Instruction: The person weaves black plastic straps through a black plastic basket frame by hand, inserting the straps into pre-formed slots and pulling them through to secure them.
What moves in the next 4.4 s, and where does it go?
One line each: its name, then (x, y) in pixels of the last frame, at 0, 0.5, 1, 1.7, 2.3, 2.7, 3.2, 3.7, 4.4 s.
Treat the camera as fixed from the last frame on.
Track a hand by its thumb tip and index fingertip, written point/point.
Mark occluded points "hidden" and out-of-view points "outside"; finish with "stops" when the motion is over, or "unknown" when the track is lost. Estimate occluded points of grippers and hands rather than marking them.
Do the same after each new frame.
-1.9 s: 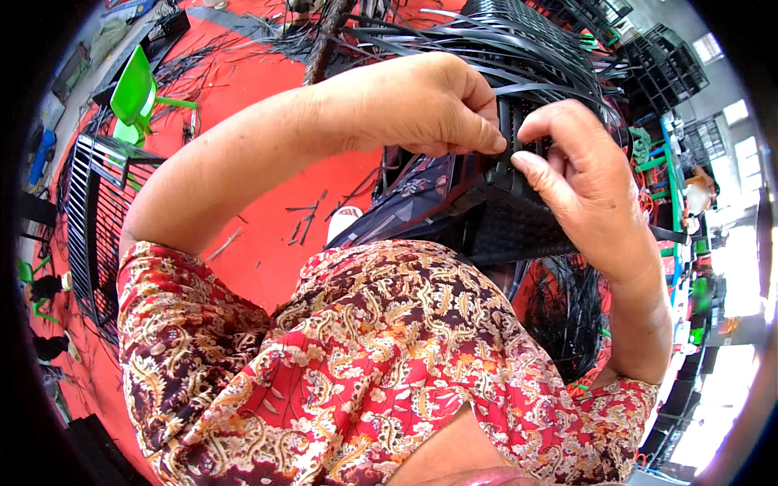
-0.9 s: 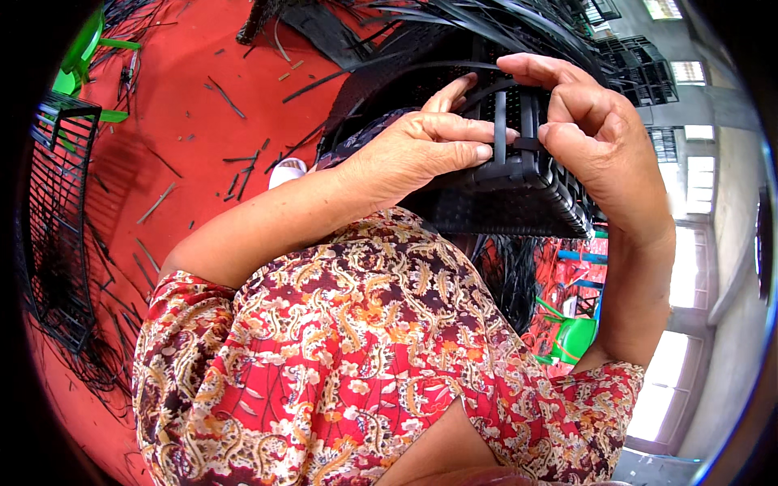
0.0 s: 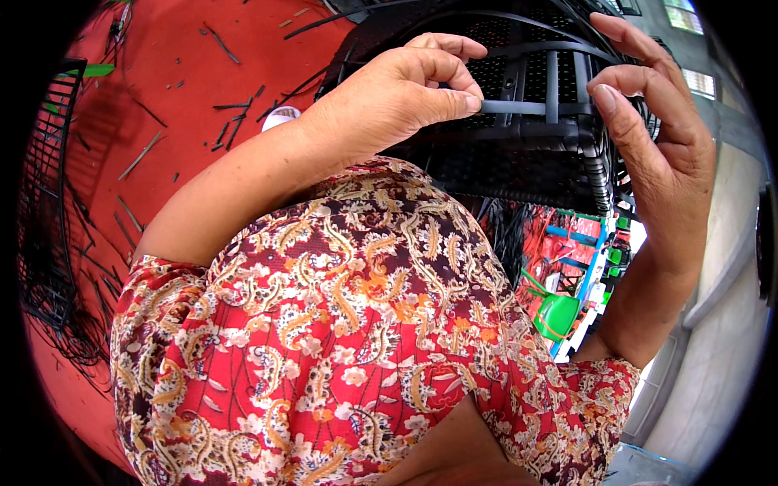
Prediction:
black woven basket frame: (511, 109) (548, 107) (548, 107) (548, 107) (532, 53) (555, 33) (553, 42) (507, 82) (526, 79)
black plastic strap: (517, 108) (393, 139) (377, 112) (523, 102) (483, 82) (445, 112) (415, 116) (447, 131) (429, 123)
left hand: (478, 106)/(475, 109) (320, 122)/(314, 123) (304, 115)/(305, 114) (401, 64)/(430, 20) (434, 105)/(450, 74) (407, 130)/(416, 112) (377, 125)/(381, 111) (405, 150)/(407, 146) (375, 130)/(388, 110)
right hand: (604, 91)/(601, 87) (696, 193)/(686, 182) (641, 210)/(637, 202) (549, 163)/(588, 124) (552, 142)/(597, 119) (529, 147)/(581, 113) (517, 138)/(544, 106) (528, 153)/(545, 104) (534, 175)/(567, 127)

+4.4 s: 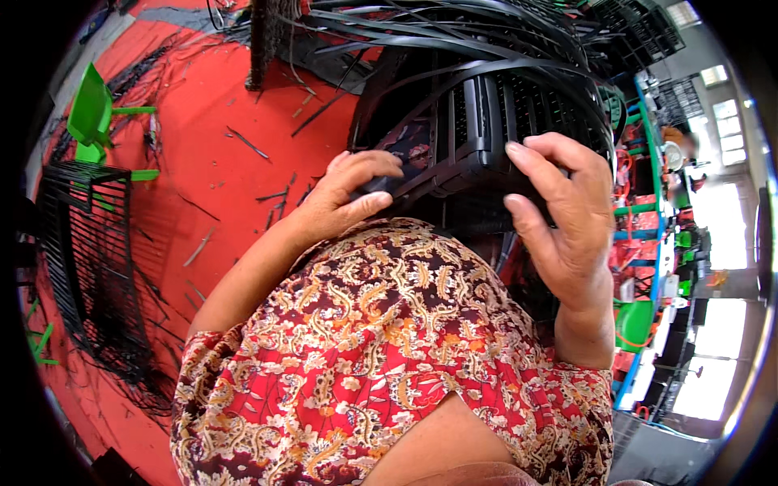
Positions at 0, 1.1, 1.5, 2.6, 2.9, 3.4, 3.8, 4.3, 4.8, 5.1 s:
black woven basket frame: (498, 109) (507, 148) (520, 156) (460, 84) (491, 93) (480, 99) (478, 86) (443, 78) (464, 87) (456, 88)
black plastic strap: (425, 182) (491, 203) (502, 217) hidden hidden hidden hidden hidden hidden hidden
black plastic strap: hidden hidden hidden (523, 112) (566, 117) (617, 202) (589, 209) (548, 219) (587, 197) (558, 192)
left hand: (389, 199)/(397, 178) (475, 208)/(473, 224) (483, 224)/(473, 241) (395, 113)/(418, 111) (505, 141)/(518, 141) (527, 147)/(528, 139) (516, 144)/(498, 132) (459, 122)/(434, 118) (544, 101)/(519, 97) (557, 106)/(524, 115)
right hand: (512, 200)/(516, 150) (578, 223)/(595, 191) (581, 239)/(600, 209) (555, 171)/(571, 170) (580, 167)/(593, 164) (720, 235)/(719, 232) unknown

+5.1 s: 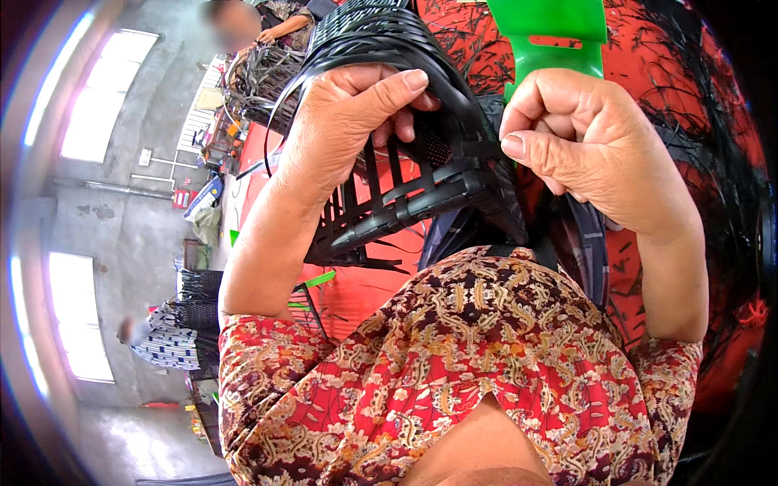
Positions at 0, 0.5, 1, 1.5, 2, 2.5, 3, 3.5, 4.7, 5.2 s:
black woven basket frame: (395, 128) (399, 127) (405, 132) (406, 129) (402, 134) (423, 128) (420, 132) (405, 141) (377, 150) (417, 134)
black plastic strap: (492, 148) (513, 146) (496, 132) (517, 132) (469, 123) (487, 125) (483, 127) (430, 140) (375, 163) (445, 120)
left hand: (419, 74)/(426, 105) (458, 139)/(474, 123) (474, 137)/(493, 120) (481, 134)/(483, 133) (439, 128)/(441, 125) (469, 139)/(469, 127) (469, 141)/(473, 136) (414, 154)/(422, 144) (361, 169)/(358, 159) (445, 138)/(446, 127)
right hand: (501, 146)/(518, 145) (527, 138)/(544, 152) (507, 138)/(528, 151) (528, 94)/(532, 85) (461, 110)/(496, 134) (505, 123)/(541, 118) (489, 124)/(521, 120) (431, 139)/(474, 141) (374, 163)/(416, 162) (443, 131)/(459, 115)

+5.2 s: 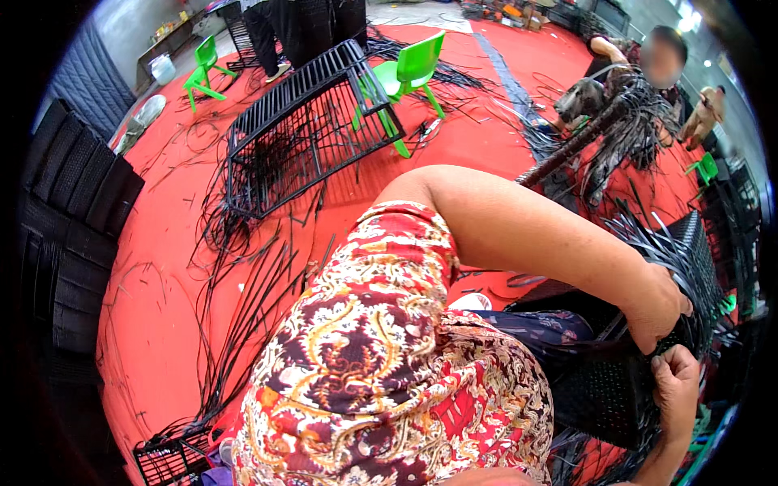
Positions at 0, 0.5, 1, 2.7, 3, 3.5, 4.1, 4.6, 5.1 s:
black woven basket frame: (644, 328) (643, 330) (654, 334) (653, 348) (633, 341) (617, 341) (619, 347) (626, 351) (635, 344)
black plastic strap: (653, 356) (642, 354) (648, 330) (645, 354) (639, 356) (620, 345) (622, 358) (610, 357) (605, 346)
left hand: (639, 350)/(639, 341) (627, 348)/(631, 347) (649, 317)/(648, 318) (649, 337)/(646, 340) (635, 351)/(629, 351) (617, 341)/(612, 348) (619, 355)/(613, 356) (604, 358)/(610, 354) (589, 347)/(588, 344)
right hand: (651, 362)/(658, 375) (646, 365)/(652, 375) (657, 340)/(652, 333) (648, 358)/(652, 378) (653, 352)/(658, 357) (630, 346)/(642, 356) (635, 353)/(647, 364) (616, 354)/(633, 365) (674, 356)/(675, 351)

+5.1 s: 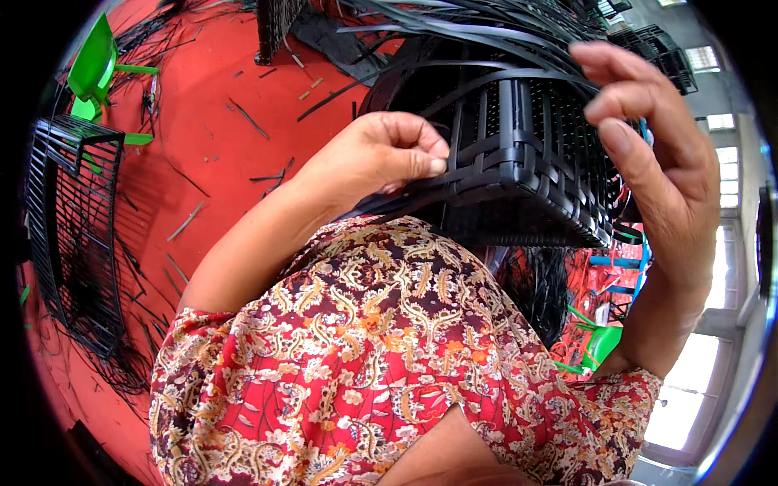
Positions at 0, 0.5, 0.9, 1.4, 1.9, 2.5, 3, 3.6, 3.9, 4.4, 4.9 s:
black woven basket frame: (511, 128) (541, 121) (504, 84) (521, 80) (510, 97) (523, 83) (512, 77) (512, 75) (518, 80) (521, 79) (525, 79)
black plastic strap: (468, 153) (382, 172) hidden hidden hidden hidden hidden hidden hidden hidden hidden
left hand: (445, 168)/(442, 164) (335, 196)/(339, 192) (507, 188)/(534, 118) (524, 223)/(523, 161) (505, 239)/(505, 176) (464, 192)/(473, 146) (475, 189)/(481, 141) (498, 204)/(495, 176) (506, 205)/(503, 180) (509, 208)/(509, 185) (513, 204)/(514, 182)
right hand: (604, 133)/(596, 122) (598, 223)/(610, 207) (545, 197)/(569, 156) (539, 216)/(560, 176) (527, 245)/(555, 196) (515, 221)/(543, 176) (494, 222)/(516, 177) (523, 239)/(533, 207) (530, 244)/(541, 213) (536, 248)/(546, 221) (539, 243)/(547, 216)

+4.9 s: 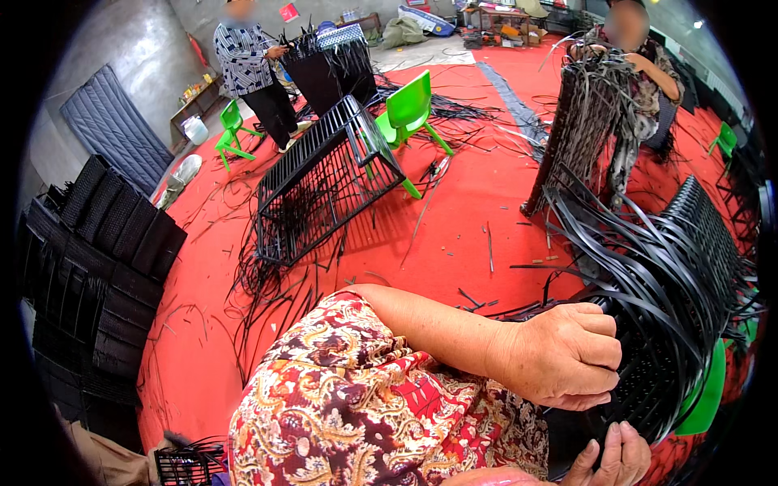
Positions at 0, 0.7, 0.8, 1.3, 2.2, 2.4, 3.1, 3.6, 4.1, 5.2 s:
left hand: (600, 397)/(608, 381) (603, 394)/(609, 379) (603, 393)/(609, 378) (605, 393)/(609, 378) (608, 391)/(609, 375) (608, 392)/(609, 376) (609, 394)/(610, 377) (610, 395)/(610, 380) (611, 397)/(612, 380) (606, 418)/(601, 397)
right hand: (598, 436)/(617, 422) (604, 431)/(621, 419) (603, 432)/(621, 418) (607, 430)/(623, 417) (610, 430)/(624, 417) (610, 433)/(620, 426) (613, 435)/(621, 426) (614, 439)/(623, 428) (612, 440)/(624, 427) (617, 446)/(632, 432)

